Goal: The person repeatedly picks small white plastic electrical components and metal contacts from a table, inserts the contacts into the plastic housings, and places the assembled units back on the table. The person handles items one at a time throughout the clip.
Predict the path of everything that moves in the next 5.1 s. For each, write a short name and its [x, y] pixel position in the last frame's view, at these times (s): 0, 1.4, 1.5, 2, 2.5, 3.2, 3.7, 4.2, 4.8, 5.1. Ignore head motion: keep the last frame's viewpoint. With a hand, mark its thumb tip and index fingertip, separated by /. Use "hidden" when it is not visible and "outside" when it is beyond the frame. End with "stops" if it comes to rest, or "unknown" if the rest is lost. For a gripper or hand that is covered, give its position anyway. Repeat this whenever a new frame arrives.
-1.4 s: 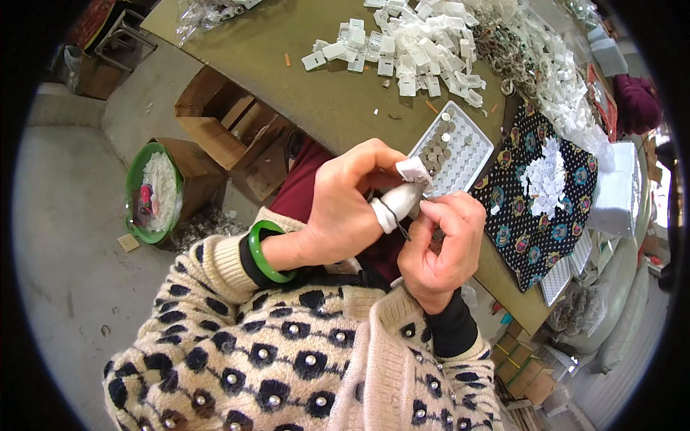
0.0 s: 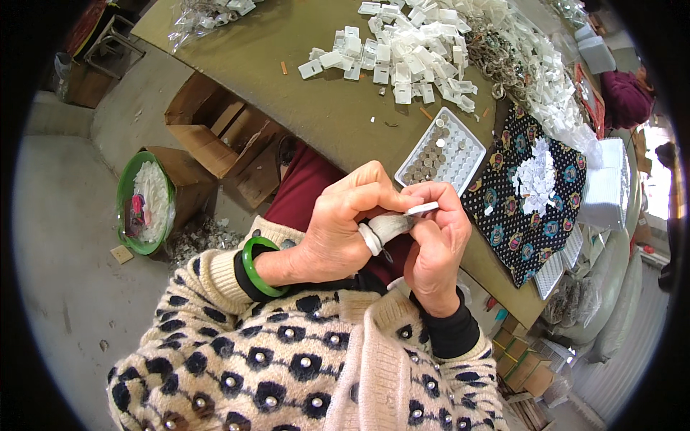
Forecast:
white hinged plastic housing: [420, 210] [406, 163] [407, 161] [405, 158] [406, 159] [410, 162] [410, 163] [411, 164] [415, 173] [416, 180]
silver button cell: hidden hidden hidden hidden hidden [441, 162] [440, 149] [439, 154] [409, 187] hidden
left hand: [407, 219]/[411, 207] [399, 179]/[405, 165] [398, 178]/[406, 162] [397, 176]/[405, 159] [396, 177]/[407, 159] [401, 179]/[408, 165] [402, 180]/[407, 162] [404, 183]/[409, 165] [408, 198]/[409, 176] [408, 199]/[409, 185]
right hand: [410, 210]/[411, 193] [453, 161]/[455, 157] [450, 162]/[451, 156] [457, 165]/[455, 159] [454, 164]/[448, 150] [450, 166]/[445, 154] [452, 161]/[446, 146] [449, 159]/[447, 149] [418, 196]/[419, 183] [430, 199]/[427, 191]

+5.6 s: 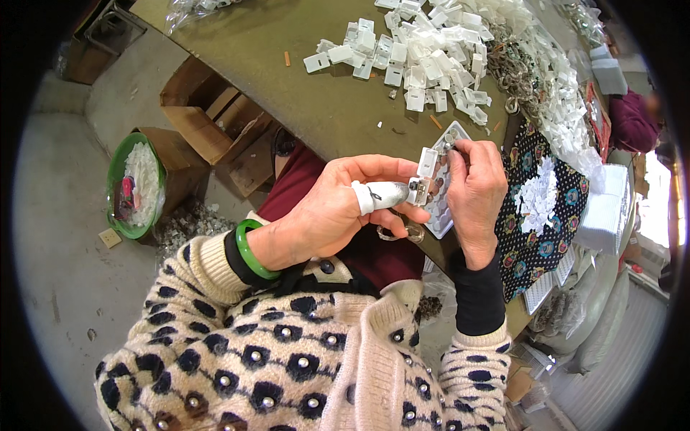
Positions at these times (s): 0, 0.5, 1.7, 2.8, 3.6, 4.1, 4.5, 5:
white hinged plastic housing: [423, 177] [423, 174] [438, 218] [417, 228] [425, 241] [427, 243] [426, 243] [421, 235]
silver button cell: [450, 147] [440, 186] hidden hidden hidden hidden hidden hidden
small white plastic tab: [488, 229] [488, 229] [488, 229] [488, 229] [488, 229] [491, 231] [482, 246] [439, 244]
left hand: [401, 185]/[419, 171] [400, 181]/[416, 172] [418, 223]/[430, 212] [401, 215]/[403, 218] [410, 232]/[423, 218] [414, 231]/[427, 222] [413, 229]/[428, 222] [409, 218]/[426, 216]
right hand: [455, 155]/[459, 150] [440, 190]/[453, 185] [448, 213]/[457, 187] [399, 227]/[416, 204] [484, 233]/[490, 227] [491, 234]/[496, 234] [482, 247]/[488, 246] [445, 240]/[449, 236]

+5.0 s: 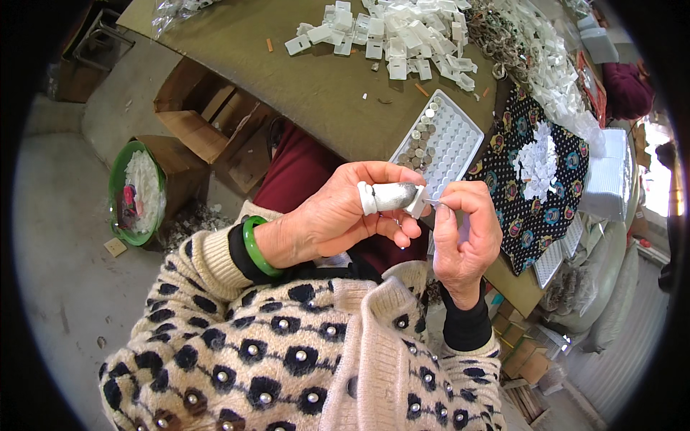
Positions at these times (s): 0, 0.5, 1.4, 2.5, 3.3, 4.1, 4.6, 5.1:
white hinged plastic housing: [417, 201] [417, 202] [408, 192] [363, 137] [375, 164] [372, 170] [367, 183] [362, 199]
metal contact with coiled wire: hidden hidden hidden [424, 148] [429, 171] [425, 178] [424, 183] [400, 180]
left hand: [402, 183]/[420, 183] [402, 184]/[417, 182] [407, 185]/[417, 176] [398, 136]/[408, 120] [420, 176]/[418, 150] [414, 183]/[412, 167] [400, 179]/[406, 183] [373, 153]/[396, 169]
right hand: [443, 206]/[446, 200] [431, 208]/[435, 201] [490, 68]/[501, 80] [440, 170]/[437, 152] [425, 185]/[431, 169] [421, 186]/[427, 178] [420, 189]/[428, 181] [415, 191]/[421, 190]

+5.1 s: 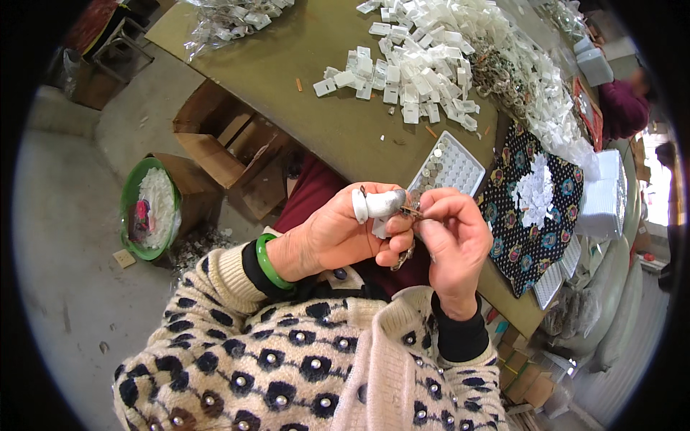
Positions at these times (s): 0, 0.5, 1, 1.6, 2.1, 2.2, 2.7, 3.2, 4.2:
white hinged plastic housing: [381, 227] hidden hidden [363, 123] [386, 188] [386, 191] [382, 188] [383, 190] hidden
white hinged plastic housing: hidden hidden [361, 82] [394, 111] [427, 185] [431, 189] [416, 182] [422, 182] [409, 183]
metal contact with coiled wire: [413, 212] [426, 213] [422, 213] [430, 185] [437, 200] [443, 203] [441, 209] [420, 200] [416, 205]
left hand: [391, 189]/[410, 202] [345, 83]/[342, 71] [360, 87]/[360, 76] [391, 137]/[388, 107] [401, 192]/[415, 175] [398, 196]/[416, 180] [398, 195]/[412, 172] [411, 209]/[416, 181] [405, 194]/[413, 179]
right hand: [425, 221]/[430, 220] [433, 222]/[437, 212] [426, 220]/[430, 212] [437, 195]/[439, 185] [439, 208]/[449, 200] [441, 212]/[452, 206] [444, 215]/[451, 212] [429, 213]/[431, 205] [421, 217]/[430, 211]

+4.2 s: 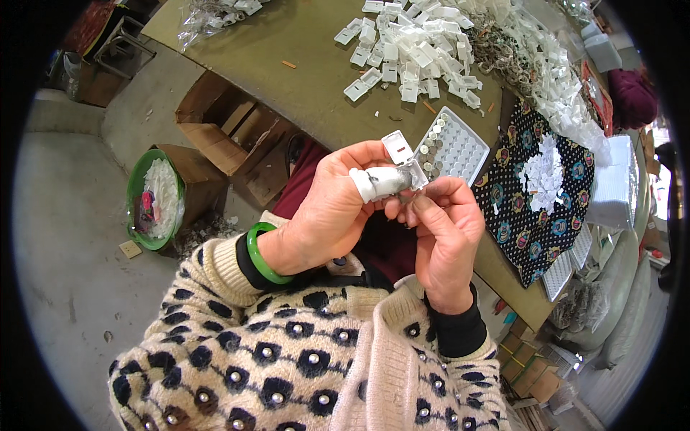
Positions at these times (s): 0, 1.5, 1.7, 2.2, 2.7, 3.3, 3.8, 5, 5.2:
white hinged plastic housing: hidden hidden hidden [388, 174] [404, 188] hidden hidden hidden hidden
white hinged plastic housing: [404, 159] [404, 187] [399, 184] [428, 168] [449, 182] [413, 204] [424, 162] [426, 163] [439, 177]
metal contact with coiled wire: [413, 183] [393, 196] [389, 195] [421, 183] [438, 194] [393, 251] [421, 182] [421, 227] [420, 235]
silver button cell: hidden hidden [445, 165] [453, 167] [451, 187] hidden hidden hidden hidden
silver button cell: hidden hidden hidden hidden hidden hidden [451, 176] [420, 173] hidden
left hand: [399, 170]/[410, 156] [397, 198]/[402, 187] [397, 197]/[400, 185] [425, 181]/[427, 166] [440, 204]/[441, 184] [410, 212]/[405, 208] [402, 169]/[418, 160] [412, 174]/[418, 171] [418, 182]/[425, 177]
right hand: [419, 197]/[429, 191] [459, 162]/[461, 156] [450, 173]/[451, 163] [455, 175]/[461, 163] [458, 202]/[463, 185] [456, 192]/[457, 171] [458, 180]/[462, 164] [430, 204]/[428, 180] [473, 179]/[478, 147]

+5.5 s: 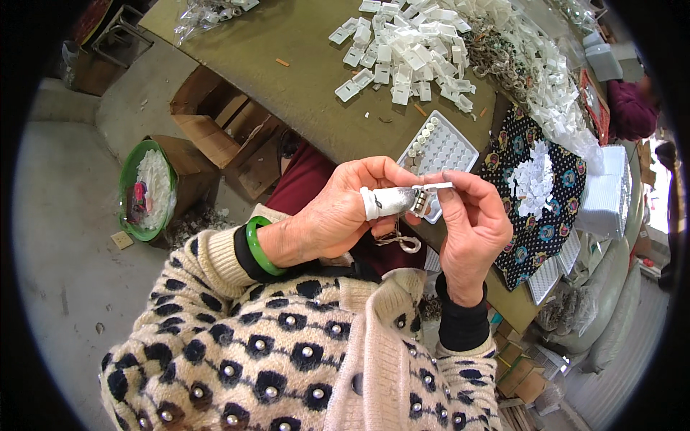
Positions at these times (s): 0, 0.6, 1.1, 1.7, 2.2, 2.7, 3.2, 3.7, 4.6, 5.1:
white hinged plastic housing: [428, 193] [419, 193] [407, 201] [401, 229] [426, 208] [426, 210] [416, 208] [405, 208] [402, 198] [400, 199]
metal contact with coiled wire: [404, 239] [395, 240] [377, 252] hidden hidden hidden hidden hidden hidden hidden
small white plastic tab: hidden hidden hidden hidden [485, 212] [437, 213] [426, 210] [410, 204] hidden hidden
left hand: [404, 188]/[414, 182] [402, 197]/[403, 185] [391, 186]/[394, 190] [396, 217]/[407, 211] [413, 190]/[430, 189] [414, 196]/[428, 190] [403, 193]/[420, 191] [396, 193]/[406, 192] [398, 188]/[401, 187] [399, 192]/[411, 188]
right hand: [443, 189]/[448, 169] [428, 187]/[434, 177] [390, 206]/[405, 180] [492, 219]/[499, 209] [486, 213]/[491, 212] [445, 215]/[448, 205] [438, 214]/[438, 204] [419, 211]/[421, 201] [491, 108]/[491, 111] [514, 90]/[515, 100]

